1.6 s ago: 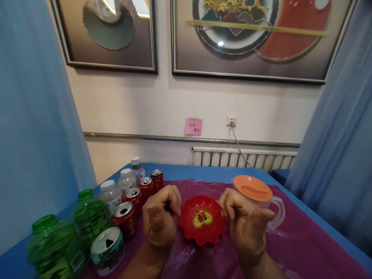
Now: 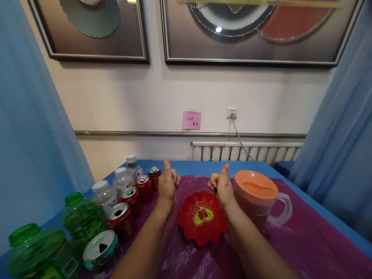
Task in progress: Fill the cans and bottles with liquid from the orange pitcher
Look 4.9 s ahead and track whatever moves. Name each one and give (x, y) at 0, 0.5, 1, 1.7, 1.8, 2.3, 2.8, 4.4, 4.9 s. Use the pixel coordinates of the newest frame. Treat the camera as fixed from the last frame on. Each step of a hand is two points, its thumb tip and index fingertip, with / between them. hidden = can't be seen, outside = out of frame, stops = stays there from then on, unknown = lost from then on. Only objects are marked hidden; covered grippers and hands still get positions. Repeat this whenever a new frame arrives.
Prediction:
clear pitcher with orange lid: (254, 201) (254, 201) (254, 201) (256, 197) (256, 197) (255, 185) (258, 188) stops
green drink can: (103, 255) (103, 255) (103, 255) (103, 255) (103, 255) (103, 255) (103, 255) (136, 250) (197, 193)
left hand: (166, 159)/(174, 184) (168, 155)/(177, 180) (193, 162)/(198, 181) outside outside outside outside (147, 250)/(126, 235) (203, 200)/(192, 184)
right hand: (229, 164)/(215, 187) (229, 162)/(211, 187) (265, 233)/(252, 258) (285, 182)/(283, 199) (284, 179)/(284, 196) (279, 171)/(279, 186) (292, 181)/(293, 182) (238, 222)/(236, 219) (237, 219)/(235, 217)

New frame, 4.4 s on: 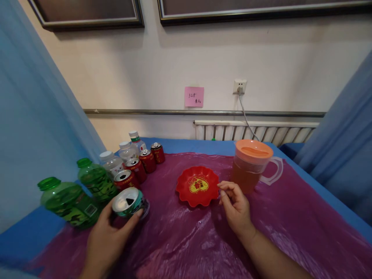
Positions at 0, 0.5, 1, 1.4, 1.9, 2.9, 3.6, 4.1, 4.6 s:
clear pitcher with orange lid: (249, 167) (249, 167) (249, 167) (248, 164) (245, 158) (232, 170) (232, 172) (231, 174) (230, 175)
green drink can: (131, 205) (189, 167) (191, 171) (192, 171) (192, 173) (195, 178) stops
left hand: (140, 206)/(125, 195) (194, 173)/(186, 159) (195, 176)/(188, 164) (196, 177)/(190, 164) (196, 179)/(190, 166) (200, 186)/(193, 171) (201, 186)/(193, 172) stops
right hand: (222, 192)/(221, 190) (222, 190)/(221, 188) (261, 178)/(267, 174) (278, 160)/(273, 168) (274, 141)/(276, 156) (248, 143)/(253, 152) (245, 146)/(252, 157) (242, 147)/(251, 157) (239, 148)/(250, 160)

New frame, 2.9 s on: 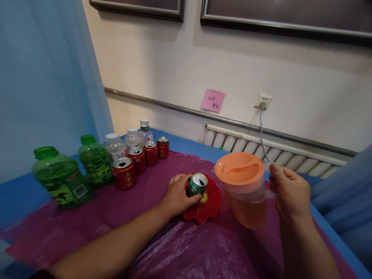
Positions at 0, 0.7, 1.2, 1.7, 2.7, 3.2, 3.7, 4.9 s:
clear pitcher with orange lid: (245, 191) (242, 192) (241, 194) (240, 195) (240, 199) stops
left hand: (200, 196)/(196, 177) (202, 196)/(196, 178) (202, 198)/(197, 179) (202, 199)/(197, 179) (202, 200)/(198, 179) (205, 202)/(200, 182) stops
right hand: (270, 164)/(273, 176) (265, 167)/(269, 181) (261, 167)/(268, 181) (258, 167)/(266, 184) (253, 169)/(264, 186) stops

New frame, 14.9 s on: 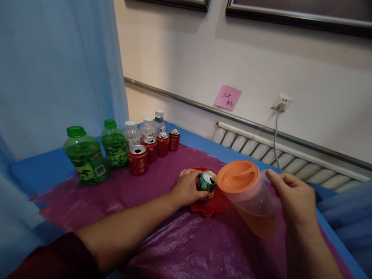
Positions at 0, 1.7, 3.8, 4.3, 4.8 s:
clear pitcher with orange lid: (248, 198) hidden (255, 182) stops
green drink can: (206, 183) (208, 184) hidden (304, 201) (304, 201)
left hand: (210, 196)/(205, 177) (206, 195)/(207, 175) (201, 175)/(203, 167) (202, 181)/(206, 173) (205, 181)/(205, 177)

